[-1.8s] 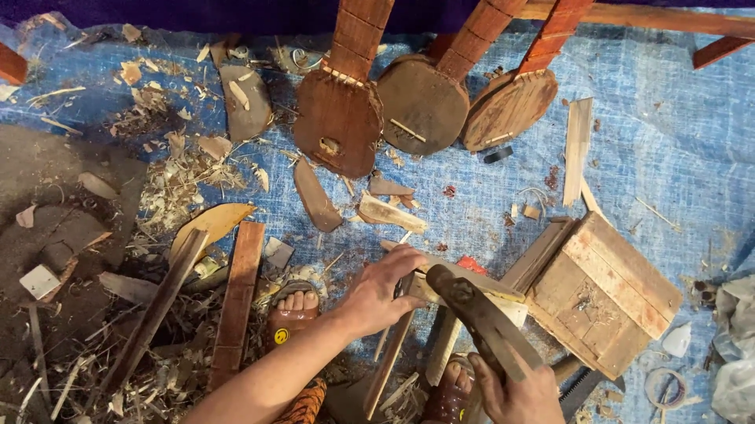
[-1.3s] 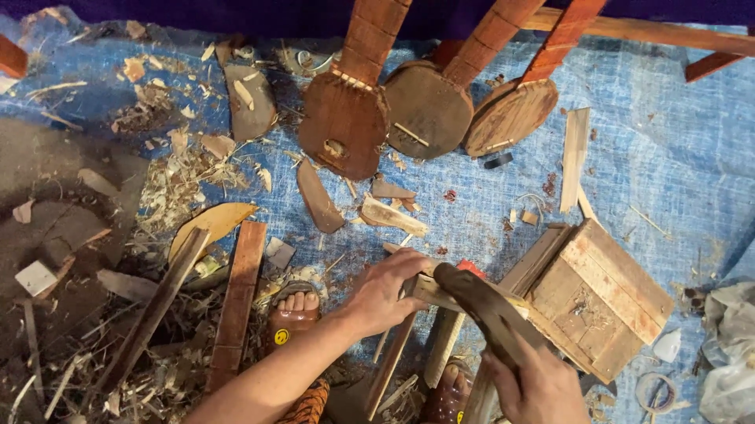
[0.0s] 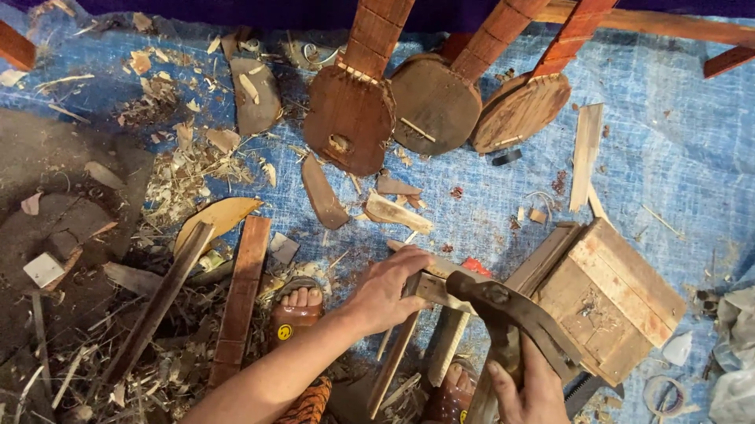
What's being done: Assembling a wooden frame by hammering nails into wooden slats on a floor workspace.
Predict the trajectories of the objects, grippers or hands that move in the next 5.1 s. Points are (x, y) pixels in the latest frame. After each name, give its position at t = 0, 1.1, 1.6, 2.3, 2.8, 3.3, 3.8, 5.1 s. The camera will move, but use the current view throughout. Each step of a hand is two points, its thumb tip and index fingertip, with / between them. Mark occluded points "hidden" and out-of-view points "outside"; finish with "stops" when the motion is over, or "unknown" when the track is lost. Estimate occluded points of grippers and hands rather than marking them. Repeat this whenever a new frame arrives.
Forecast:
claw hammer: (507, 318) (496, 317) (495, 316) (499, 315) (470, 329) (482, 340) (491, 310) (493, 322)
left hand: (423, 307)/(434, 262) (425, 282)/(431, 277) (425, 305)/(419, 251) (422, 301)/(427, 258) (425, 300)/(430, 261) (426, 307)/(434, 264) (430, 311)/(433, 261) (431, 287)/(431, 271)
right hand: (488, 364)/(506, 333) (485, 361)/(507, 327) (486, 361)/(504, 330) (491, 361)/(510, 330) (474, 367)/(475, 334) (494, 357)/(496, 326) (505, 357)/(506, 312) (490, 366)/(501, 343)

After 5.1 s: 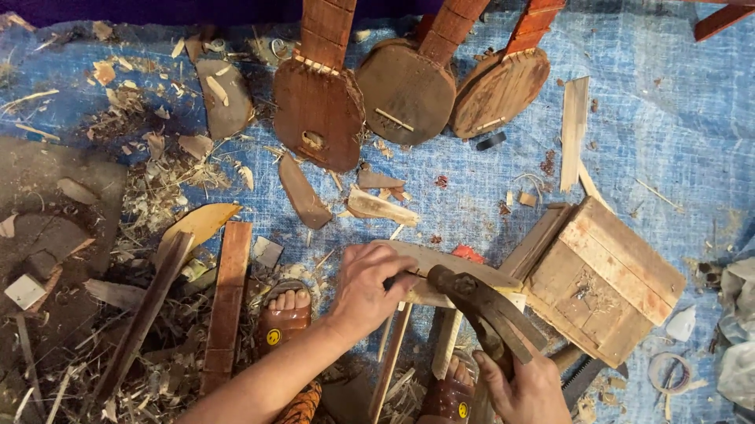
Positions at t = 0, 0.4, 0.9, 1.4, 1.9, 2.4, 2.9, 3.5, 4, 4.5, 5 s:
claw hammer: (484, 312) (491, 315) (488, 315) (467, 327) (460, 312) (478, 310) (478, 313) (489, 327) (475, 325) (466, 318) (486, 318)
left hand: (417, 281)/(416, 264) (401, 280)/(401, 279) (407, 283)/(407, 285) (401, 280)/(408, 287) (400, 282)/(406, 285) (408, 287)/(410, 275) (410, 298)/(410, 252) (406, 297)/(412, 253) (417, 299)/(416, 257) (416, 301)/(419, 258) (414, 300)/(406, 277)
right hand: (482, 358)/(493, 334) (488, 359)/(506, 331) (486, 360)/(499, 346) (465, 364)/(470, 346) (466, 361)/(471, 322) (472, 352)/(479, 317) (473, 358)/(485, 327) (472, 360)/(481, 328) (470, 361)/(470, 328) (488, 353)/(484, 304) (485, 363)/(490, 334)

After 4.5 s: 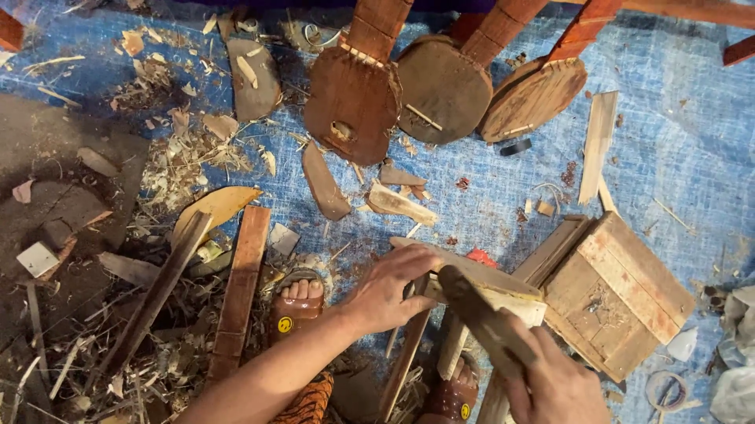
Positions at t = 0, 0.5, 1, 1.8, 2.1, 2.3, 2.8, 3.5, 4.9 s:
claw hammer: (486, 324) (502, 326) (494, 333) (494, 330) (486, 323) (480, 317) (499, 327) (510, 322) (495, 316)
left hand: (436, 303)/(442, 260) (434, 301)/(427, 278) (431, 289)/(429, 286) (433, 286)/(430, 288) (437, 289)/(434, 287) (431, 287)/(433, 289) (436, 286)/(435, 284) (438, 286)/(438, 282) (432, 299)/(445, 264)
right hand: (506, 361)/(506, 312) (499, 370)/(506, 341) (493, 372)/(498, 353) (488, 367)/(493, 353) (485, 370)/(492, 338) (485, 367)/(492, 323) (500, 376)/(496, 336) (504, 373)/(506, 323) (493, 365)/(508, 344)

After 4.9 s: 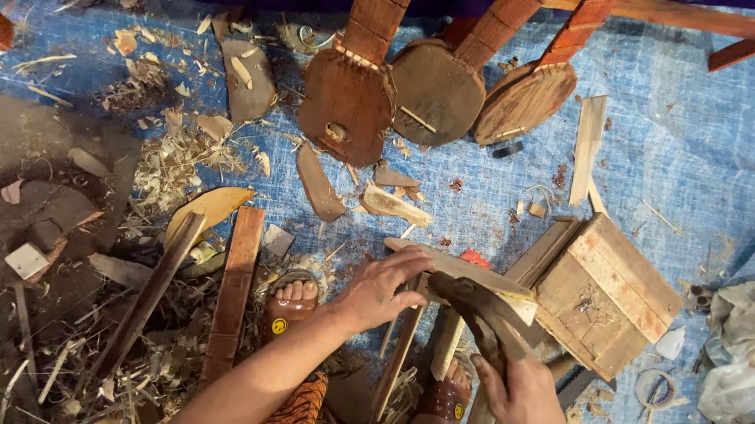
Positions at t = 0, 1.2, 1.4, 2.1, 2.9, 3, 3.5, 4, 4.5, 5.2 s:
claw hammer: (484, 316) (504, 325) (492, 319) (500, 325) (491, 316) (482, 313) (505, 311) (518, 321) (481, 318) (482, 319)
left hand: (423, 300)/(435, 265) (424, 299)/(431, 262) (425, 301)/(433, 262) (429, 282)/(430, 282) (421, 298)/(431, 261) (421, 297)/(431, 257) (420, 292)/(427, 252) (423, 297)/(425, 253) (424, 293)/(429, 258) (427, 302)/(429, 251)
right hand: (482, 364)/(497, 343) (494, 374)/(513, 341) (485, 372)/(505, 333) (490, 376)/(513, 337) (494, 364)/(497, 324) (488, 361)/(494, 317) (496, 359)/(511, 321) (505, 372)/(530, 331) (478, 365)/(494, 332) (479, 366)/(496, 334)

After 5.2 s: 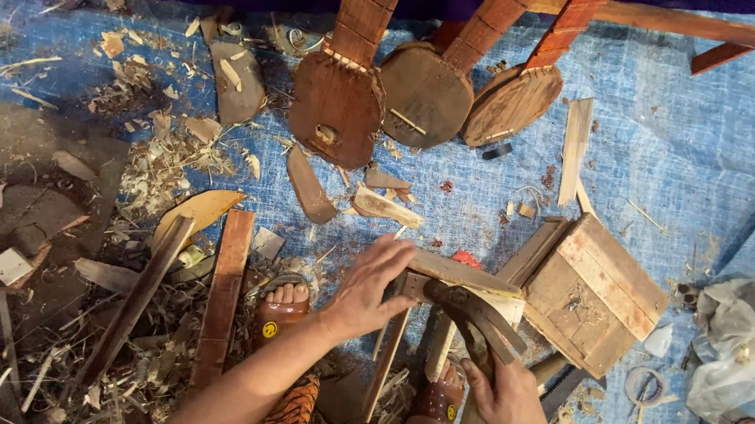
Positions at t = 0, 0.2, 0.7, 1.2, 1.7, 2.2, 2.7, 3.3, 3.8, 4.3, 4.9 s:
claw hammer: (472, 318) (474, 326) (481, 311) (491, 314) outside (510, 360) (498, 357) (482, 328) (482, 326) (495, 324) (478, 328)
wooden frame with legs and rounded top: (439, 300) (437, 299) (427, 303) (448, 296) (488, 307) (479, 319) (472, 314) (470, 309) stops
left hand: (416, 303)/(418, 251) (413, 295)/(424, 257) (420, 293)/(420, 260) (419, 297)/(423, 266) (431, 284)/(433, 261) (434, 302)/(438, 281) (431, 290)/(431, 290) (441, 283)/(429, 292) (438, 285)/(436, 283) (443, 303)/(448, 266) (435, 298)/(445, 268)
right hand: (469, 365)/(485, 332) (472, 367)/(481, 333) (484, 358)/(493, 317) (500, 373)/(518, 334) outside (475, 387)/(503, 353) (464, 374)/(482, 326) (461, 359)/(470, 314) (469, 359)/(455, 299) (471, 355)/(487, 316) (468, 364)/(466, 306)

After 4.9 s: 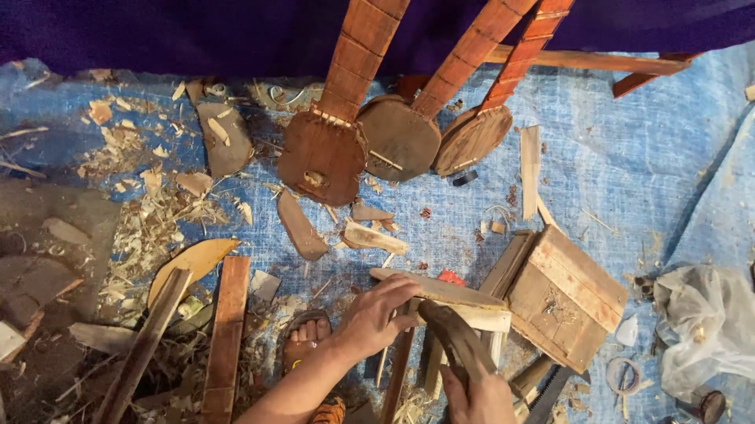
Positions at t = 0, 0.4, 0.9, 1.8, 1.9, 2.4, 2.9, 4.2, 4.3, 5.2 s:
claw hammer: (457, 340) (470, 336) (460, 334) (467, 336) (469, 335) (457, 335) (469, 336) (466, 338) (469, 340) (478, 335)
wooden frame with legs and rounded top: (444, 325) (445, 323) (443, 322) (435, 321) (435, 321) (435, 321) (434, 320) (439, 318) (440, 317) (429, 315)
right hand: (452, 376)/(444, 321) (457, 375)/(464, 345) (444, 365)/(444, 317) (449, 370)/(471, 339) (449, 370)/(476, 346) (441, 366)/(455, 326) (448, 368)/(468, 335) (450, 367)/(463, 334) (449, 365)/(462, 329) (453, 365)/(477, 334)

